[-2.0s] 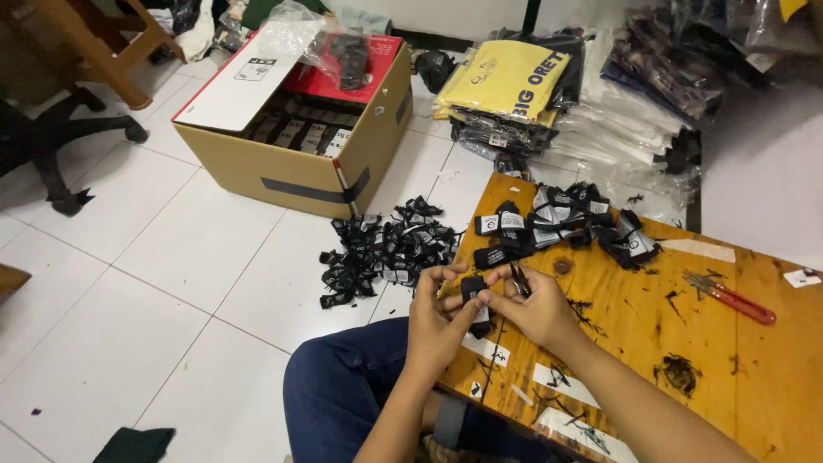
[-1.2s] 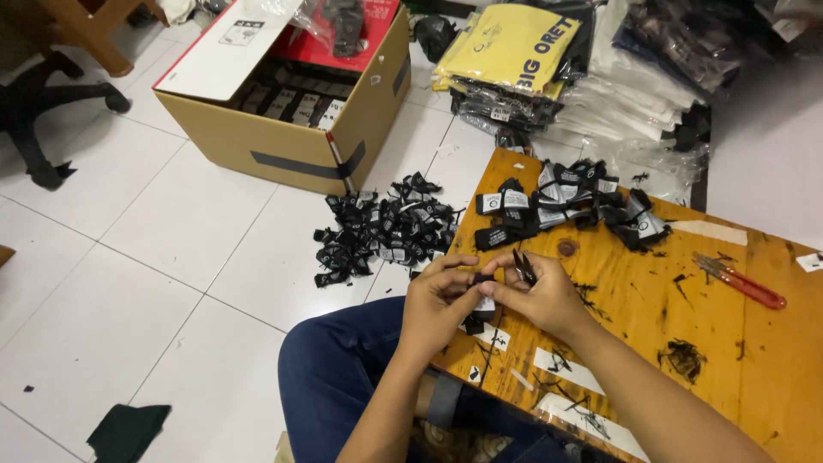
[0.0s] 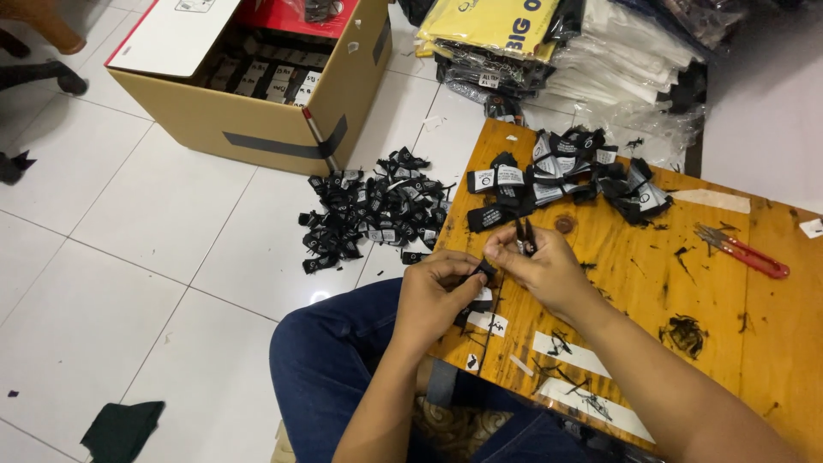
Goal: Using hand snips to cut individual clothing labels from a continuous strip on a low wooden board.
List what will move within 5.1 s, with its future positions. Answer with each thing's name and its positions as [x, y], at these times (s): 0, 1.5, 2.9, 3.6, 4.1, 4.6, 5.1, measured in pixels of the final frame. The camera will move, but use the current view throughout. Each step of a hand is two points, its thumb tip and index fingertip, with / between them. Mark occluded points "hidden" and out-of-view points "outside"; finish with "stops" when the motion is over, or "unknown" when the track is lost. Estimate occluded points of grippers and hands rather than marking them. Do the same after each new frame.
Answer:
black hand snips: [526, 239] hidden [528, 250] [526, 250] [527, 249] [535, 250] [523, 262]
left hand: [483, 281]/[481, 272] [477, 271]/[480, 264] [466, 260]/[475, 256] [477, 274]/[466, 243] [475, 267]/[460, 260] [461, 258]/[466, 262] [462, 264]/[467, 269]
right hand: [485, 247]/[488, 242] [496, 242]/[504, 297] [491, 270]/[490, 256] [488, 273]/[494, 260] [493, 266]/[495, 255] [493, 270]/[500, 256] [492, 273]/[488, 263]

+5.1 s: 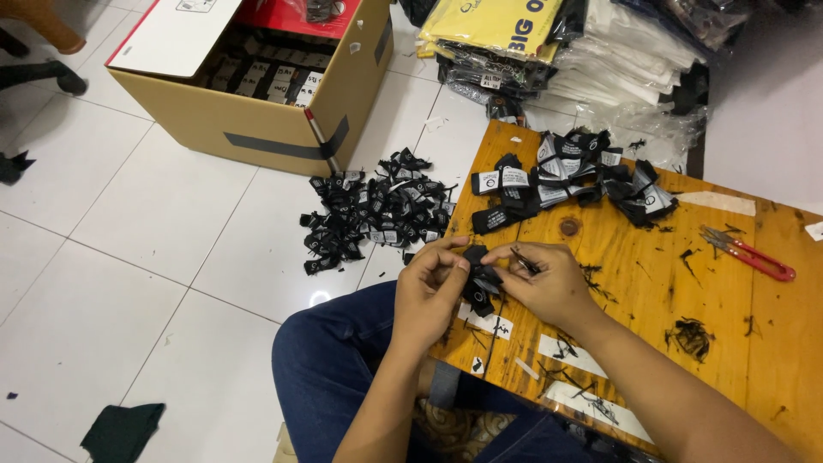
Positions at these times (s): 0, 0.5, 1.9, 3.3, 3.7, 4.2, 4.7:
bundle of black and white clothing labels: [481, 279] [484, 280] [485, 295] [481, 298] [483, 293] [484, 276] [489, 277]
black hand snips: [526, 264] [533, 268] [537, 253] hidden [499, 266] [534, 276] [537, 260]
left hand: [464, 265]/[469, 271] [474, 269]/[479, 264] [491, 288]/[490, 275] [485, 281]/[492, 281] [485, 279]/[490, 274] [475, 269]/[481, 252] [485, 278]/[473, 236]
right hand: [495, 275]/[490, 264] [501, 271]/[491, 266] [499, 260]/[496, 250] [497, 254]/[519, 302] [505, 242]/[517, 298] [493, 292]/[491, 284] [495, 278]/[501, 256]

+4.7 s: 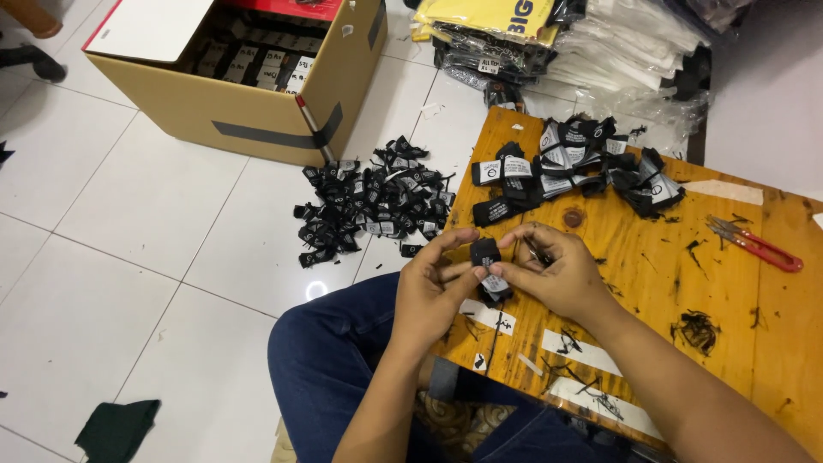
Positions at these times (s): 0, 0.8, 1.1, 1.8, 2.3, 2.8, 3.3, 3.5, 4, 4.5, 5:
bundle of black and white clothing labels: [490, 271] [495, 276] [496, 278] [495, 282] [497, 281] [496, 280] [494, 281] [496, 284] [494, 284] [491, 290] [478, 312]
black hand snips: [539, 253] [543, 252] [541, 255] [542, 254] [541, 254] [542, 255] [548, 257] [549, 258] [544, 258] [542, 265] [540, 276]
left hand: [485, 273]/[473, 229] [490, 271]/[482, 261] [489, 273]/[480, 260] [487, 271]/[481, 267] [487, 273]/[481, 269] [489, 277]/[481, 272] [482, 271]/[480, 275] [484, 274]/[483, 277] [475, 270]/[491, 263] [499, 296]/[496, 279] [486, 309]/[481, 306]
right hand: [496, 272]/[502, 249] [499, 269]/[503, 247] [497, 272]/[498, 250] [498, 271]/[505, 252] [497, 275]/[503, 259] [499, 270]/[506, 262] [501, 272]/[507, 266] [501, 271]/[508, 264] [497, 277]/[505, 269] [498, 275]/[502, 266] [490, 300]/[495, 284]

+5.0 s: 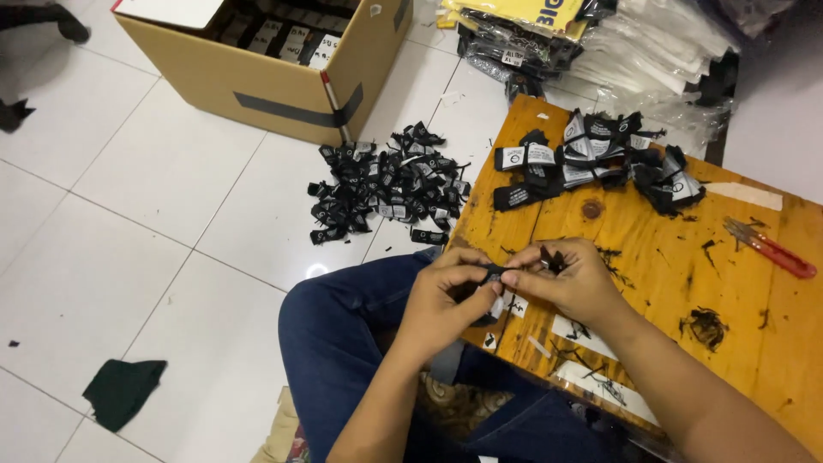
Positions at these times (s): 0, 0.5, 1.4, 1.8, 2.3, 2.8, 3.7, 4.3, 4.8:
bundle of black and white clothing labels: [490, 293] [471, 319] [457, 312] [464, 313] [467, 318] [468, 314] [460, 309] [460, 312] [467, 316]
black hand snips: [553, 262] [537, 285] [538, 270] [531, 276] [526, 278] [526, 277] [534, 262] [524, 280] [522, 279]
left hand: [498, 291]/[494, 288] [482, 325]/[473, 329] [472, 313]/[484, 316] [476, 314]/[485, 316] [487, 317]/[487, 331] [485, 313]/[479, 339] [479, 307]/[488, 305] [479, 308]/[477, 330] [484, 314]/[483, 332]
right hand: [502, 283]/[508, 268] [487, 314]/[486, 306] [516, 281]/[505, 288] [498, 295]/[489, 288] [489, 292]/[481, 285] [492, 289]/[482, 283] [506, 267]/[498, 277] [495, 290]/[490, 288] [499, 277]/[490, 289]

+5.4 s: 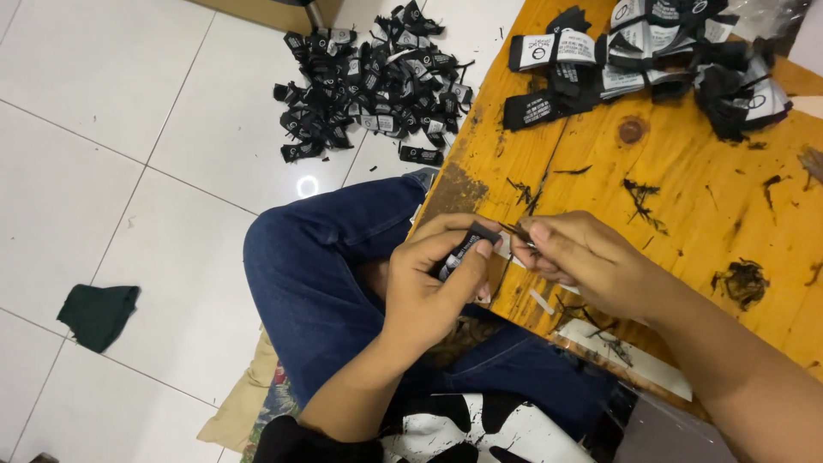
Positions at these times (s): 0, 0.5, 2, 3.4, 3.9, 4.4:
left hand: [486, 245]/[485, 286] [497, 240]/[502, 281] [501, 238]/[513, 245] [505, 252]/[513, 246] stops
right hand: [545, 221]/[533, 276] [526, 220]/[535, 278] [524, 224]/[549, 278] [525, 219]/[546, 281] stops

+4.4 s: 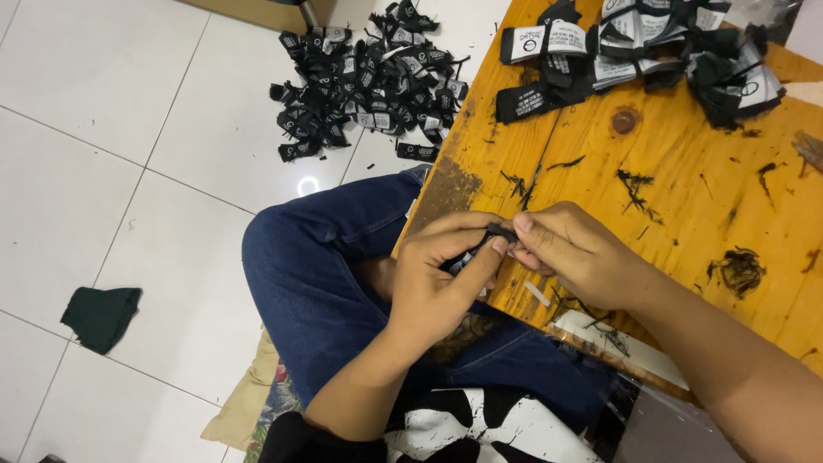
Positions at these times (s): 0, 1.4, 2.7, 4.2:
bundle of black and white clothing labels: [472, 252] [472, 247] [484, 248] [507, 263]
black hand snips: hidden [512, 225] [538, 259] [588, 179]
left hand: [502, 249]/[508, 242] [495, 227]/[502, 261] [479, 234]/[477, 191] [506, 245]/[504, 236]
right hand: [516, 207]/[540, 274] [521, 200]/[549, 270] [494, 278]/[497, 268] [539, 199]/[540, 190]

